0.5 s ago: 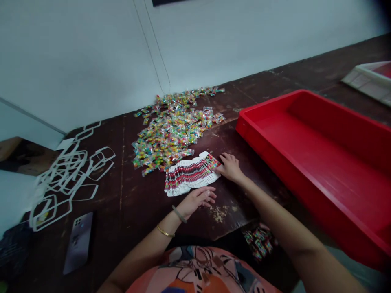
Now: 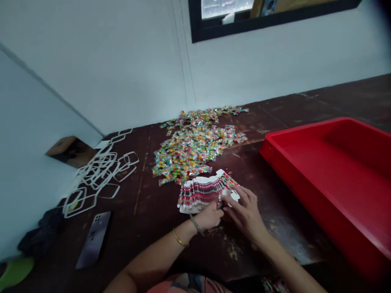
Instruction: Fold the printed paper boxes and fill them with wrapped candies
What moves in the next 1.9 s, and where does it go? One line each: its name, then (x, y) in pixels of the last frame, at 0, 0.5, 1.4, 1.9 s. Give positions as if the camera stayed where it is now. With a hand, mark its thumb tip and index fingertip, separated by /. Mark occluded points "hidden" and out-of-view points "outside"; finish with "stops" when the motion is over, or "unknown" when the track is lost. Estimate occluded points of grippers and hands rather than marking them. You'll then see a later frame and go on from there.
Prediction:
flat printed paper box: (225, 200) (215, 217) (209, 226) (206, 229)
left hand: (227, 212)/(230, 210) (222, 229)/(232, 220) (219, 231)/(223, 221) (216, 237)/(221, 221)
right hand: (228, 208)/(224, 197) (224, 217)/(222, 202) (217, 220)/(216, 212) (217, 225)/(212, 217)

